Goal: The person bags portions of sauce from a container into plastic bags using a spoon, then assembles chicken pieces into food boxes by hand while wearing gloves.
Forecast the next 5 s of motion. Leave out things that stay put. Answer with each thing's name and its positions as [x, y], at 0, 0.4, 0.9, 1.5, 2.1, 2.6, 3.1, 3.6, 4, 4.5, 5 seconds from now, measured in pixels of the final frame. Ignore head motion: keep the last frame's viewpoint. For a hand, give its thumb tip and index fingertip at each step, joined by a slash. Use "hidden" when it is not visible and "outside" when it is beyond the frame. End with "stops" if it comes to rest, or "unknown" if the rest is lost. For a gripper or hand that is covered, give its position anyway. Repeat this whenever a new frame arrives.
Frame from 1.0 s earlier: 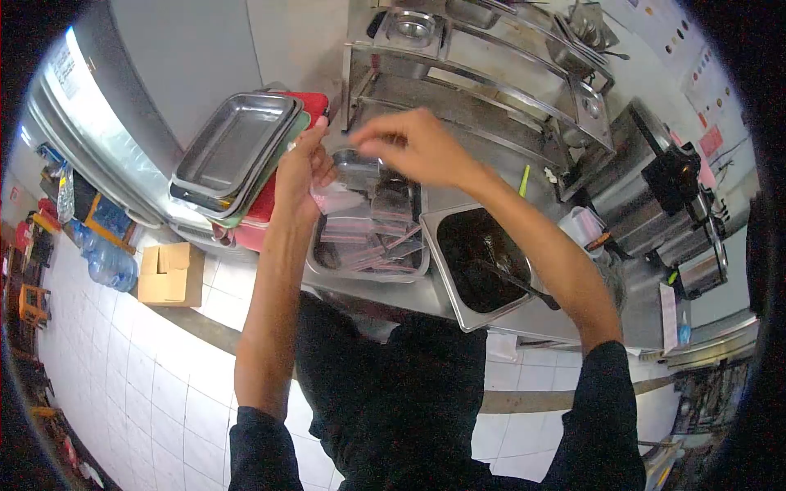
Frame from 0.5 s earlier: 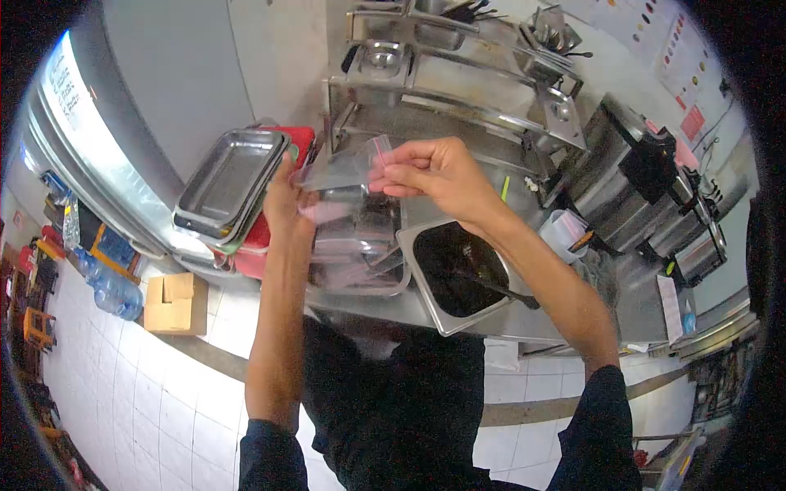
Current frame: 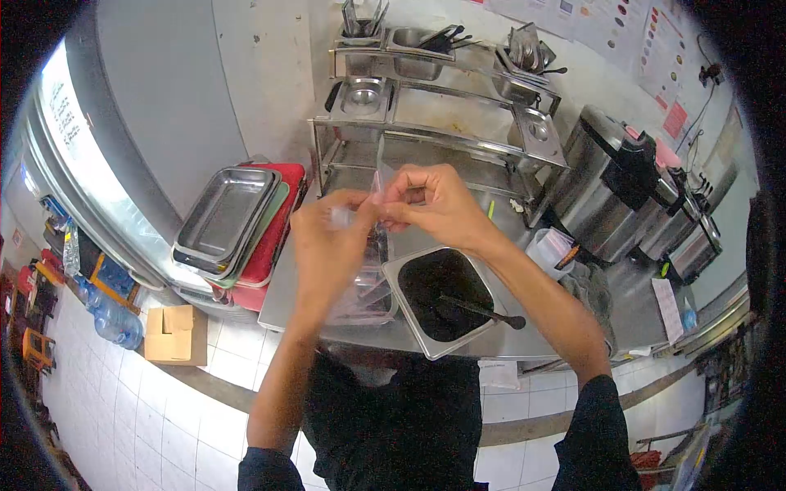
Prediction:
small clear zip bag: [379, 184] [372, 179] [395, 181] [426, 222] [350, 313] [353, 373] [382, 329] [460, 273] [458, 276] stops
black ladle spoon: [476, 309] [476, 309] [476, 309] [476, 309] [466, 288] [448, 308] [483, 268] [525, 215] [516, 228] [517, 226] [509, 239]
bunch of empty plastic bags: [340, 217] [363, 212] [347, 225] [324, 243] [346, 356] [351, 405] [370, 372] [419, 330] stops
left hand: [376, 200]/[371, 203] [384, 210]/[376, 219] [375, 209]/[366, 218] [421, 239]/[429, 196] [367, 324]/[338, 299] [369, 383]/[341, 356] [394, 336]/[371, 303] [469, 269]/[454, 237] [470, 268]/[460, 248] [466, 267]/[452, 236] [467, 266]/[462, 248]
right hand: [382, 209]/[389, 207] [381, 219]/[390, 210] [402, 223]/[402, 212] [425, 232]/[427, 220] [485, 296]/[488, 284] [466, 319]/[467, 313] [524, 294]/[524, 288] [583, 247]/[581, 237] [576, 251]/[574, 240] [580, 248]/[585, 239] [582, 254]/[587, 244]

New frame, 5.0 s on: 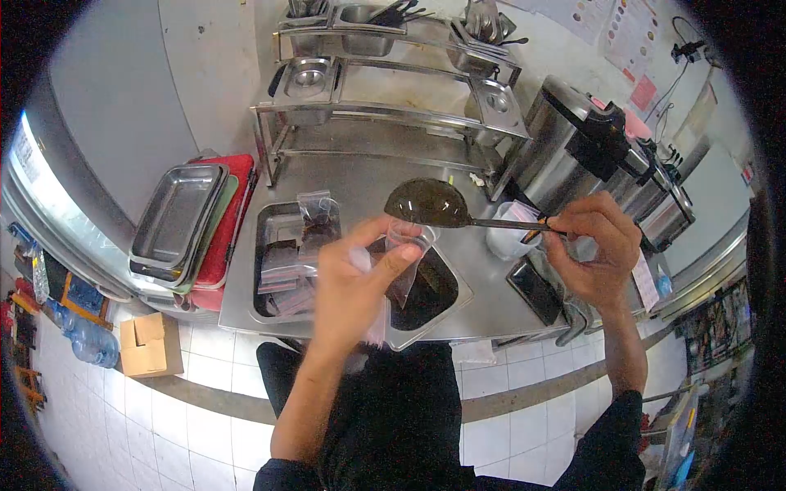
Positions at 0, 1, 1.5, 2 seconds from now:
small clear zip bag: [405, 261] [384, 265] [354, 304] [337, 327]
black ladle spoon: [467, 220] [475, 176] hidden hidden
bunch of empty plastic bags: [375, 325] [360, 330] [346, 355] [306, 375]
left hand: [420, 253]/[414, 232] [395, 254]/[374, 215] [368, 303]/[335, 261] [326, 325]/[318, 318]
right hand: [552, 231]/[557, 221] [531, 239]/[535, 225] [402, 319]/[399, 297] [369, 314]/[354, 295]

